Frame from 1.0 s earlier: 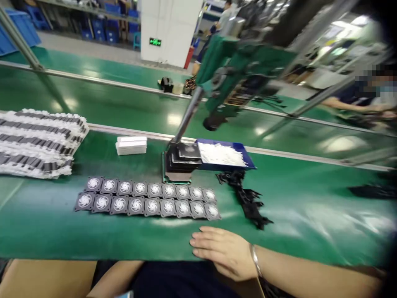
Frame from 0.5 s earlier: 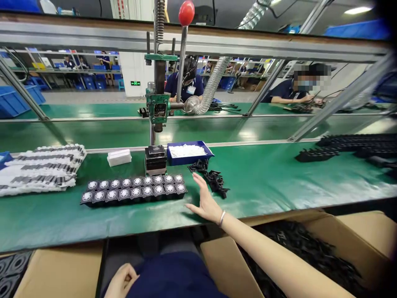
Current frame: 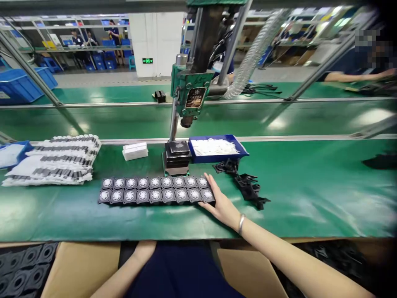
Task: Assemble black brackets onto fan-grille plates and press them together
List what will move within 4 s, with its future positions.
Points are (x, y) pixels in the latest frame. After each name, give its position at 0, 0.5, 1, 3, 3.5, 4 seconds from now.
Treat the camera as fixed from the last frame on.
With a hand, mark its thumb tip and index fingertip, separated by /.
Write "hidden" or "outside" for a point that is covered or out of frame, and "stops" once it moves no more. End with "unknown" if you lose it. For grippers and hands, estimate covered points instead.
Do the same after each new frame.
left hand: (165, 239)/(165, 233) (115, 226)/(99, 196) (128, 210)/(119, 179) unknown

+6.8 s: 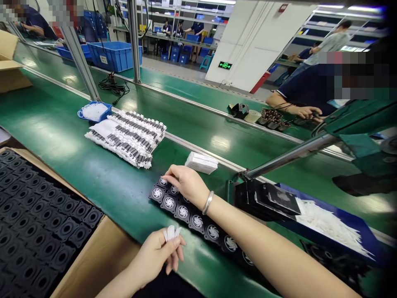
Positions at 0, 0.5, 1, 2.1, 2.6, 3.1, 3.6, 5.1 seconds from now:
bunch of small white strips: (172, 234) (169, 234) (170, 236) (179, 239) (179, 234) (181, 238) (188, 244) (197, 248)
left hand: (184, 235)/(184, 244) (180, 236)/(183, 255) (182, 238)/(184, 258) (191, 240)/(194, 257) (191, 235)/(194, 247) (195, 241)/(198, 265) (203, 250)/(201, 268) (212, 254)/(209, 267)
right hand: (162, 176)/(166, 177) (177, 234)/(184, 240) (176, 234)/(186, 240) (185, 193)/(191, 191) (196, 217)/(202, 225) (184, 234)/(199, 240) (195, 188)/(197, 191) (212, 200)/(213, 203)

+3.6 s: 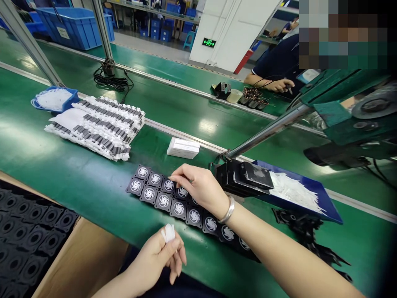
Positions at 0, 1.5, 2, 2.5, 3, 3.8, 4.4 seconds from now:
bunch of small white strips: (169, 233) (177, 235) (183, 239) (186, 240) (186, 235) (196, 244) (202, 247)
left hand: (182, 237)/(182, 252) (191, 239)/(190, 250) (196, 242)/(197, 259) (197, 242)/(198, 263) (200, 238)/(198, 256) (210, 248)/(205, 270) (221, 257)/(217, 266)
right hand: (173, 176)/(175, 180) (190, 186)/(192, 189) (186, 192)/(201, 190) (200, 244)/(208, 247) (219, 195)/(215, 197) (213, 246)/(213, 244) (231, 204)/(226, 205)

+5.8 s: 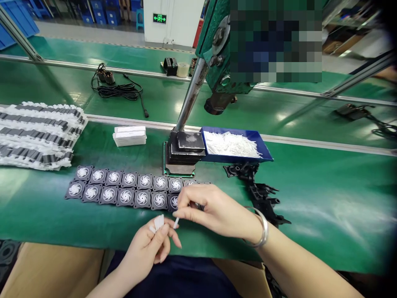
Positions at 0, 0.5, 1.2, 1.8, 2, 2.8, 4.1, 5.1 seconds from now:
bunch of small white strips: (158, 223) (160, 221) (167, 227) (168, 228) (175, 229) (176, 228) (187, 233) (186, 230)
thin white strip: (177, 222) (183, 180) hidden hidden hidden hidden hidden hidden
thin white strip: hidden hidden hidden (189, 208) (196, 182) hidden hidden hidden
left hand: (171, 223)/(178, 233) (173, 223)/(178, 232) (179, 229)/(182, 240) (181, 228)/(185, 241) (186, 230)/(188, 242) (185, 231)/(186, 243) (196, 235)/(198, 253) (196, 233)/(196, 245)
right hand: (175, 211)/(184, 215) (189, 181)/(190, 186) (177, 185)/(186, 184) (195, 203)/(194, 208) (203, 180)/(198, 181) (192, 184)/(198, 186) (206, 231)/(199, 217) (216, 187)/(216, 190)

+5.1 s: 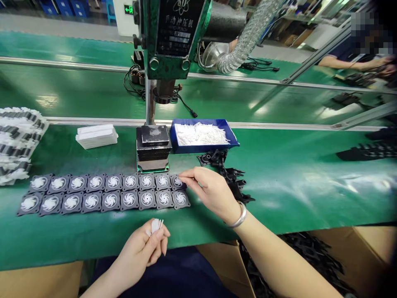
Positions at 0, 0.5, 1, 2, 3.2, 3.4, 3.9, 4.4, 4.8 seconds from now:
bunch of small white strips: (156, 225) (142, 227) (82, 234) (36, 250) (63, 236) (63, 238) (53, 249) (68, 236) (65, 239)
left hand: (164, 226)/(167, 238) (148, 227)/(153, 244) (84, 232)/(105, 231) (38, 244)/(60, 255) (63, 233)/(86, 234) (64, 234)/(85, 235) (55, 242)/(75, 248) (71, 232)/(91, 234) (69, 236)/(85, 250)
right hand: (181, 179)/(182, 181) (148, 228)/(151, 218) (49, 202)/(48, 203) (11, 254)/(21, 247) (29, 210)/(35, 210) outside/(15, 196) (25, 242)/(45, 241) (53, 208)/(57, 208) (40, 239)/(45, 233)

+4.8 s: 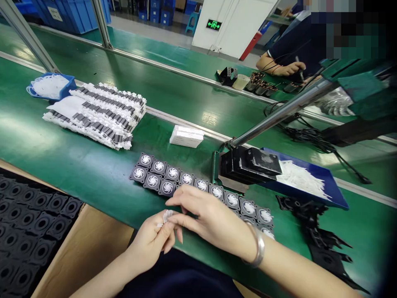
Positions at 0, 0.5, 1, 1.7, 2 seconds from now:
bunch of small white strips: (166, 217) (168, 216) (173, 216) stops
left hand: (175, 218)/(179, 235) (177, 218)/(183, 224) (183, 218)/(186, 228) stops
right hand: (173, 212)/(172, 208) (199, 194)/(199, 199) (189, 194)/(190, 196) (171, 185)/(172, 187) (173, 191)/(171, 182)

